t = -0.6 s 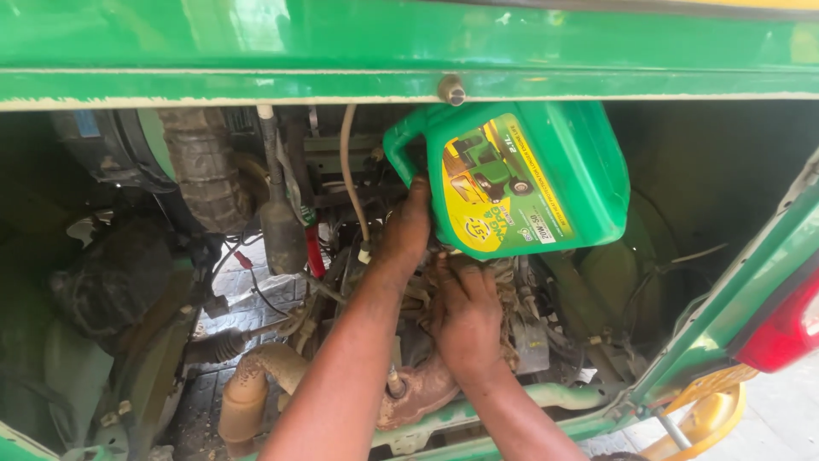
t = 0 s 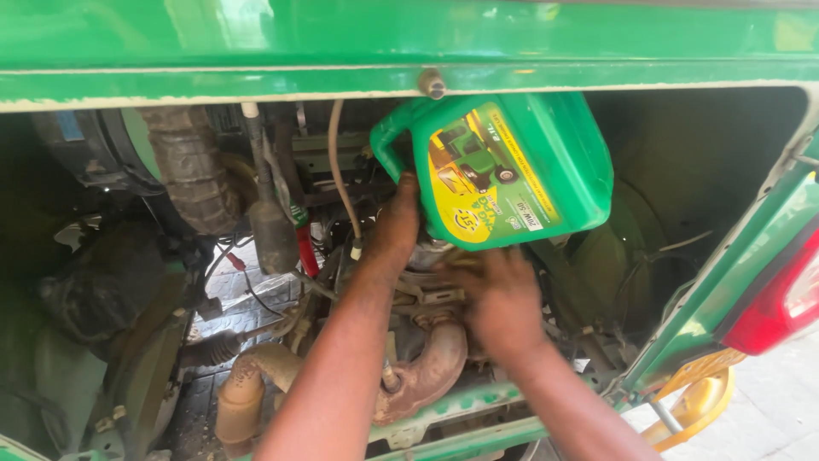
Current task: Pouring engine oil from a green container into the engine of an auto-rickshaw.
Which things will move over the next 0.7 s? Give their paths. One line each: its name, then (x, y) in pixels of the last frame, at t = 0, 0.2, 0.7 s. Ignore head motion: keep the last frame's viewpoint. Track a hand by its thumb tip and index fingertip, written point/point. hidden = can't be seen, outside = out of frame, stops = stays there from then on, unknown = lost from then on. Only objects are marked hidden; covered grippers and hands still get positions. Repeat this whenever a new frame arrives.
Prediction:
dirty brown rag: (468, 279) (487, 325) (444, 301)
right hand: (469, 293)/(443, 270) (493, 287)/(474, 261) (446, 281)/(436, 250)

